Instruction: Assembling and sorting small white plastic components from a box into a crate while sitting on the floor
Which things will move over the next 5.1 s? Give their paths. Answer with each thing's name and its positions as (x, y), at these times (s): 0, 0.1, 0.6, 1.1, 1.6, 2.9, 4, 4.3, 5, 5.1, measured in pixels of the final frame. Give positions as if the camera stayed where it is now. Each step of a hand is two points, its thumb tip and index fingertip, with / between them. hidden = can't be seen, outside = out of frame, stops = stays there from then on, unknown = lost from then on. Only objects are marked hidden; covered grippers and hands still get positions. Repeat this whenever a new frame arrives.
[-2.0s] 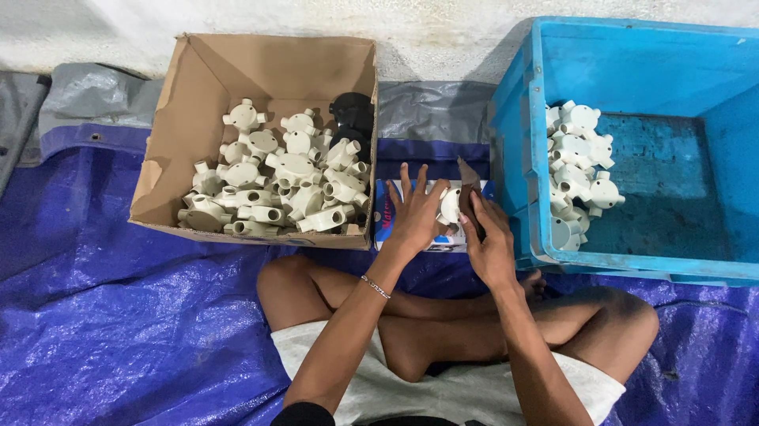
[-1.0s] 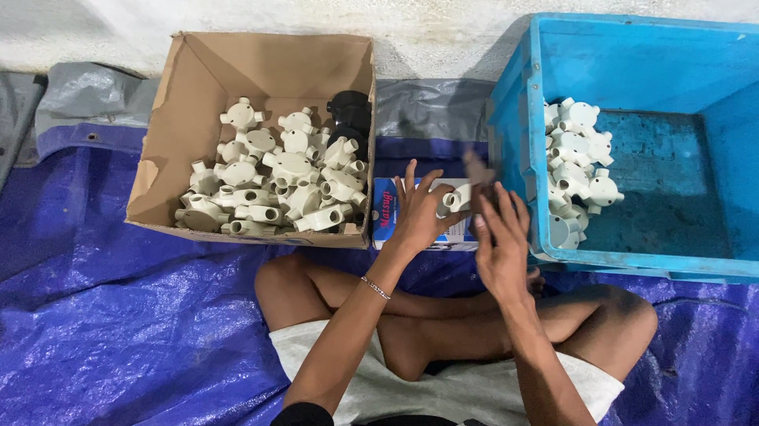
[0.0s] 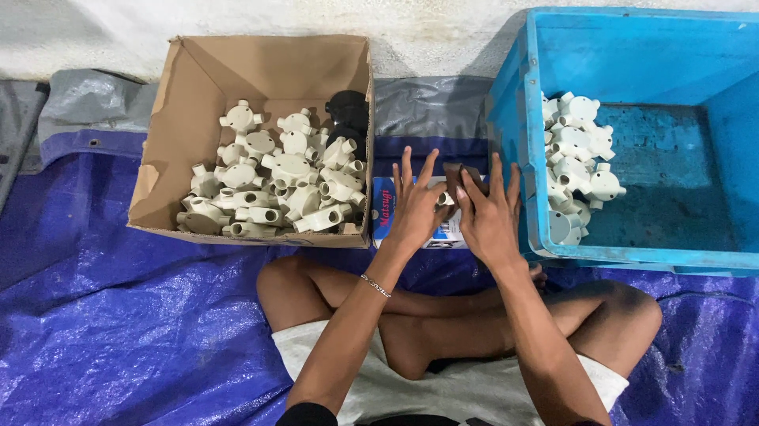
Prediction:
brown cloth: (461, 183) (460, 182) (463, 192) (466, 171) (466, 178) (450, 193) (459, 209) (455, 209) (455, 204) (450, 200)
right hand: (468, 190)/(469, 164) (462, 187)/(464, 167) (462, 176)/(462, 164) (461, 193)/(461, 176) (464, 205)/(461, 189) (469, 196)/(466, 185) (464, 182)/(464, 171) (469, 197)/(466, 189) (456, 187)/(460, 177) (449, 191)/(451, 179)

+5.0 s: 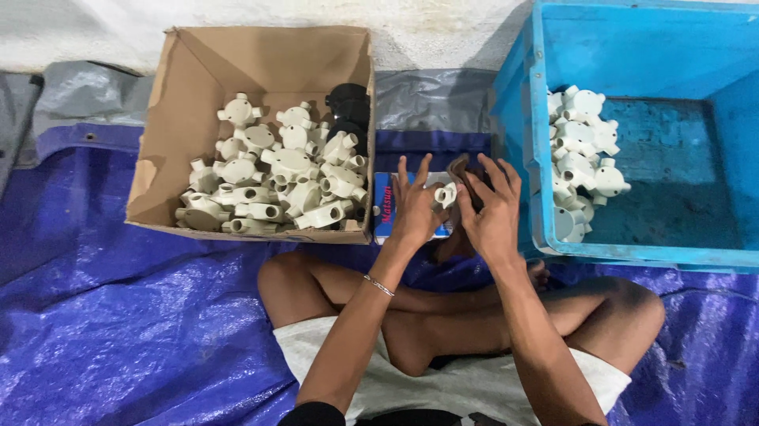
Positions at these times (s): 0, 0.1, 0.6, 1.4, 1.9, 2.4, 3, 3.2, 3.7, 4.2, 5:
brown cloth: (460, 201) (456, 196) (476, 197) (464, 190) (465, 202) (462, 205) (456, 203) (474, 203) (466, 204) (462, 191) (463, 207)
left hand: (446, 214)/(444, 191) (447, 209)/(440, 192) (465, 209)/(449, 192) (461, 214)/(454, 190) (458, 213)/(445, 193) (447, 210)/(440, 192) (447, 210)/(433, 194) (450, 209)/(437, 190) (454, 209)/(450, 188) (452, 209)/(445, 190) (444, 209)/(445, 188)
right hand: (462, 184)/(466, 173) (454, 188)/(456, 175) (505, 180)/(500, 175) (490, 171)/(485, 164) (468, 180)/(465, 173) (468, 185)/(475, 181) (449, 207)/(454, 184) (483, 201)/(497, 182) (471, 193)/(484, 170) (462, 204)/(456, 191) (479, 190)/(478, 180)

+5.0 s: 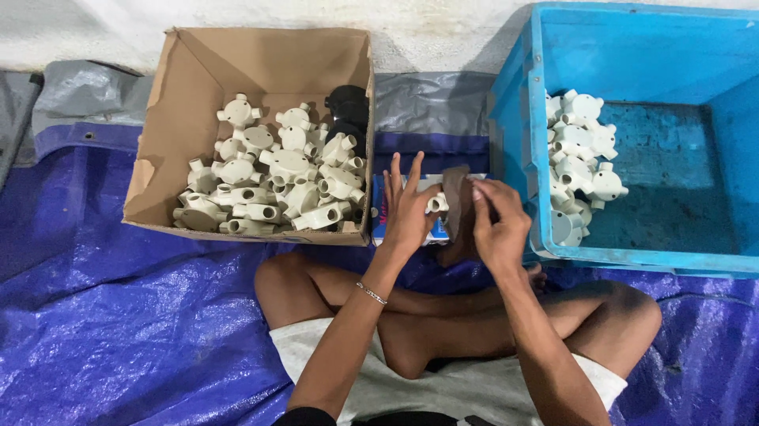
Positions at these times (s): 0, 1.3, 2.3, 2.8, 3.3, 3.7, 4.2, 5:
white plastic junction box: (438, 204) (443, 201) (439, 201) (442, 202) (427, 193) (477, 176) (614, 165) (611, 203)
left hand: (441, 209)/(441, 189) (443, 222)/(434, 187) (441, 227)/(432, 189) (439, 229)/(431, 187) (421, 212)/(406, 176) (465, 205)/(460, 154) (588, 173)/(593, 154) (596, 210)/(600, 185)
right hand: (475, 191)/(474, 181) (450, 210)/(449, 197) (442, 216)/(442, 204) (462, 222)/(455, 190) (460, 192)/(450, 172) (489, 206)/(485, 149) (614, 196)/(624, 137) (616, 218)/(611, 190)

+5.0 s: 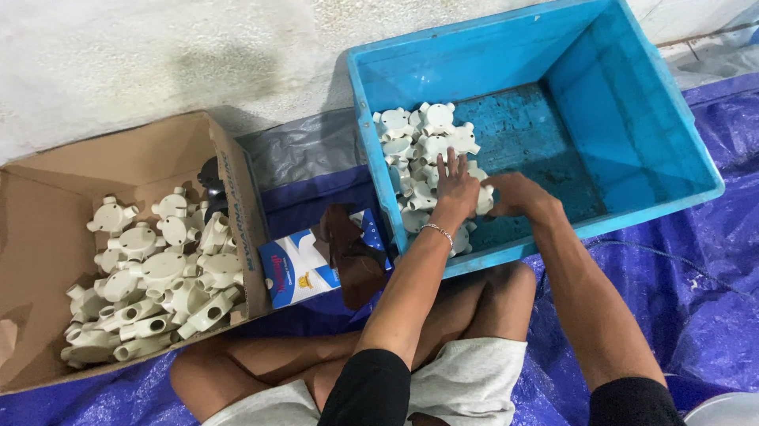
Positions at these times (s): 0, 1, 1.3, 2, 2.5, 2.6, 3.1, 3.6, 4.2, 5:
white plastic junction box: (483, 199) (499, 221) stops
brown cloth: (352, 254) (352, 254) (352, 254) (352, 254) (352, 254) (352, 254) (352, 254) (352, 254) (352, 254) (342, 266)
white plastic junction box: (159, 269) (159, 269) (159, 269) (159, 269) (170, 266) (172, 265) (183, 262) (184, 245) (312, 249) (321, 249)
left hand: (471, 210)/(470, 185) (459, 211)/(458, 192) (442, 198)/(440, 185) (269, 216)/(255, 208) (156, 270)/(151, 251) (164, 282)/(149, 256) (184, 279)/(169, 260) (179, 283)/(162, 242) (299, 259)/(301, 243) (314, 273)/(304, 238)
right hand: (488, 214)/(478, 188) (471, 214)/(462, 192) (441, 211)/(442, 183) (267, 245)/(249, 224) (169, 297)/(162, 260) (164, 301)/(153, 252) (157, 314)/(139, 264) (175, 279)/(166, 230) (313, 283)/(298, 238) (338, 243)/(337, 214)

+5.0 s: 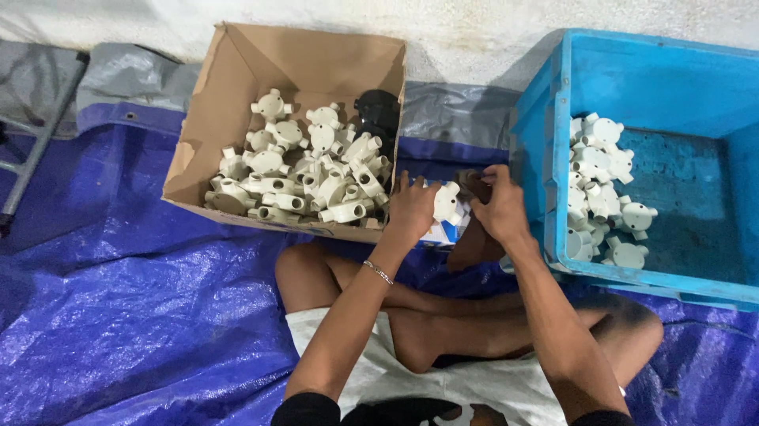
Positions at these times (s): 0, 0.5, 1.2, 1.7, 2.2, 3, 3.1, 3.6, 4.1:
brown cloth: (474, 222) (471, 213) (463, 215) (451, 210) (452, 213) (465, 217) (473, 215) (461, 215) (467, 224)
left hand: (432, 223)/(438, 187) (441, 226)/(447, 188) (442, 227)/(443, 189) (434, 212)/(445, 186) (436, 217)/(443, 188) (451, 221)/(452, 185) (456, 223)/(453, 187) (448, 213)/(450, 187) (449, 224)/(452, 186)
right hand: (476, 201)/(488, 175) (463, 207)/(455, 187) (458, 205)/(462, 200) (436, 203)/(438, 204) (443, 209)/(442, 197) (456, 216)/(458, 205) (468, 197)/(469, 191) (450, 205)/(449, 201) (466, 214)/(461, 208)

